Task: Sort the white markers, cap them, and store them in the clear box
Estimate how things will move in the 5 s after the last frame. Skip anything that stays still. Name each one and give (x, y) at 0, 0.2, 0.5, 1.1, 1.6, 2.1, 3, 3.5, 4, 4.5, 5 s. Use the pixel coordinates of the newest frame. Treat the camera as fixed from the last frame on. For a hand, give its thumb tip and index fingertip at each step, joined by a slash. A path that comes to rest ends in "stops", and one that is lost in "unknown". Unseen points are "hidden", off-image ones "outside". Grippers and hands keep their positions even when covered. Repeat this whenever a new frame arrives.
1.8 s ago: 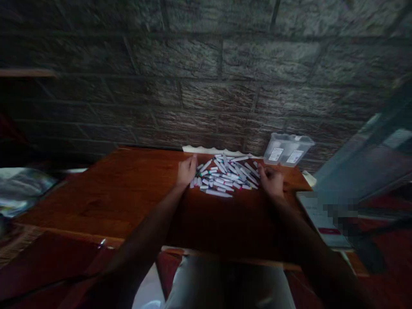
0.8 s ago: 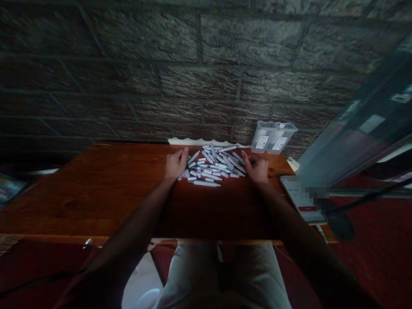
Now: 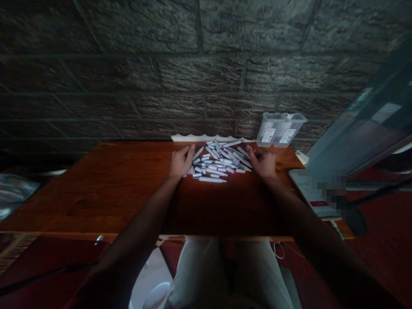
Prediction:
left hand: (194, 146)/(194, 156) (204, 156)/(200, 161) (207, 165)/(205, 160) (207, 172)/(200, 166) (208, 173)/(203, 166) (208, 161)/(205, 155) (212, 179)/(214, 150) (198, 175)/(189, 141) (210, 159)/(196, 136) (190, 178)/(187, 146) (194, 163)/(187, 151)
right hand: (248, 147)/(251, 158) (246, 149)/(247, 153) (244, 152)/(243, 152) (238, 155)/(238, 154) (237, 157)/(238, 154) (235, 162)/(235, 155) (240, 156)/(241, 150) (239, 155)/(241, 147) (239, 154)/(241, 148) (241, 153)/(243, 148) (229, 170)/(228, 168)

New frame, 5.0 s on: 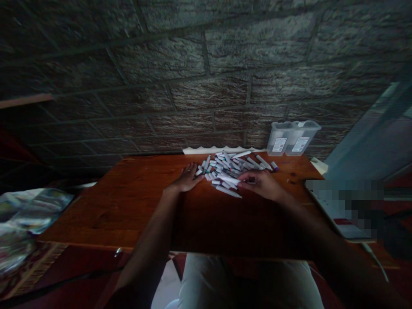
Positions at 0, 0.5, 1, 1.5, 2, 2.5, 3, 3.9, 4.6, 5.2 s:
small white marker cap: hidden hidden hidden hidden hidden hidden hidden (212, 194) (207, 172) (209, 178)
left hand: (205, 176)/(199, 164) (206, 166)/(205, 156) (207, 162)/(205, 153) (214, 190)/(204, 159) (219, 175)/(213, 157) (222, 183)/(215, 158) (215, 182)/(209, 157) (210, 184)/(205, 176) (212, 179)/(206, 168) (213, 179)/(210, 171)
right hand: (241, 184)/(239, 182) (239, 197)/(236, 195) (240, 182)/(238, 181) (246, 176)/(244, 173) (249, 172)/(247, 170) (253, 170)/(251, 168) (252, 169)/(250, 168) (253, 169)/(250, 168) (251, 170)/(249, 168) (249, 172)/(247, 168)

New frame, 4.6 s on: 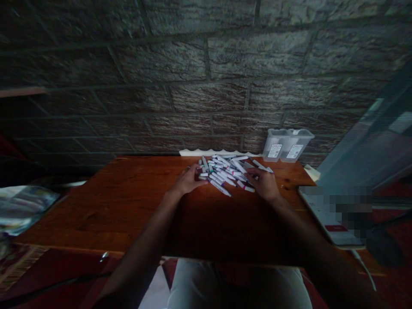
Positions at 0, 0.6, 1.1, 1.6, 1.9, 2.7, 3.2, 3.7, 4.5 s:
white marker: hidden hidden (211, 178) (189, 172) (178, 167) (167, 177) (168, 181) (178, 179) (170, 183)
white marker: (220, 188) (220, 188) (220, 188) (220, 188) (220, 199) (219, 187) (220, 183) (223, 178) (188, 189)
left hand: (208, 182)/(202, 171) (209, 182)/(207, 174) (211, 172)/(213, 173) (201, 165)/(204, 170) (188, 162)/(186, 167) (175, 175)/(170, 178) (176, 177)/(170, 178) (184, 175)/(179, 178) (178, 176)/(176, 176)
right hand: (247, 174)/(245, 173) (245, 176)/(243, 173) (226, 177)/(228, 179) (217, 169)/(217, 170) (214, 205)/(219, 199) (220, 193)/(218, 185) (222, 185)/(220, 182) (221, 180)/(223, 175) (186, 189)/(185, 189)

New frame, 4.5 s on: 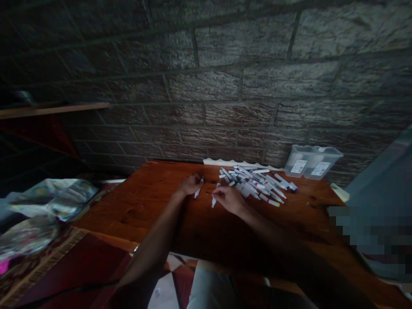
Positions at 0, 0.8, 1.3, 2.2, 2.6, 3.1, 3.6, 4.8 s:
white marker: (199, 188) (203, 190) (200, 185) hidden hidden hidden (180, 182) (180, 182)
white marker: (216, 195) (205, 191) (201, 185) hidden hidden hidden (183, 183) (183, 183)
left hand: (203, 182)/(201, 182) (211, 185)/(203, 183) (203, 181)/(200, 182) (183, 177)/(180, 180) (185, 177)/(182, 179) (188, 177)/(184, 178) (222, 189)/(223, 188) (241, 179)/(237, 181)
right hand: (213, 195)/(211, 195) (236, 195)/(239, 205) (237, 194)/(240, 205) (237, 195)/(240, 206) (237, 195)/(240, 205) (253, 184)/(250, 184) (255, 190)/(254, 192) (245, 185)/(242, 182)

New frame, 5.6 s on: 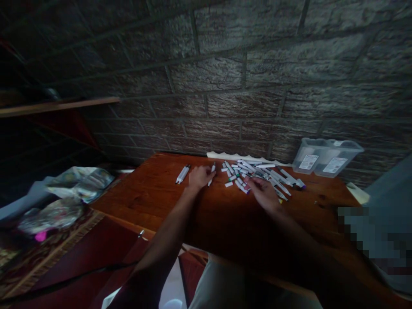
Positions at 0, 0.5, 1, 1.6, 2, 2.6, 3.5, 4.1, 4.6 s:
white marker: (182, 174) hidden hidden hidden (188, 165) stops
white marker: (184, 175) hidden hidden hidden (191, 165) stops
white marker: (212, 174) (195, 174) (190, 168) (194, 165) stops
left hand: (216, 172)/(213, 174) (198, 169)/(191, 169) (193, 172)/(186, 172) (197, 167)/(189, 166) (191, 170)/(187, 169) (194, 169)/(190, 167) (194, 170)/(191, 167) (191, 168)/(189, 167) (191, 169)/(189, 167)
right hand: (246, 178)/(245, 186) (246, 179)/(244, 186) (244, 181)/(242, 187) (242, 184)/(240, 191) (241, 186)/(239, 192) (250, 182)/(246, 184) stops

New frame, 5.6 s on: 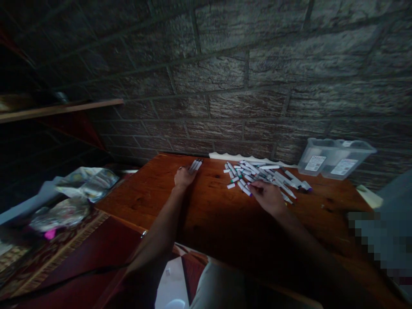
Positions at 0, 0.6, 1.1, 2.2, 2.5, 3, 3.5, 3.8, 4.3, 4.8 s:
white marker: hidden hidden hidden hidden (260, 175) (236, 177) (235, 176) (223, 168) (209, 169) (206, 171)
left hand: (196, 171)/(192, 168) (197, 170)/(193, 168) (193, 169)/(189, 167) (193, 169)/(191, 167) (194, 166)/(187, 163) (230, 174)/(232, 175) (231, 173)/(231, 174) (224, 167)/(224, 169) (211, 170)/(206, 170) (203, 172)/(200, 171)
right hand: (250, 186)/(248, 186) (252, 184)/(250, 184) (274, 178)/(272, 177) (260, 186)/(260, 186) (265, 179)/(264, 178) (243, 185)/(240, 183) (244, 181)/(242, 180) (251, 178)/(248, 181) (251, 178)/(249, 184) (250, 178)/(249, 184)

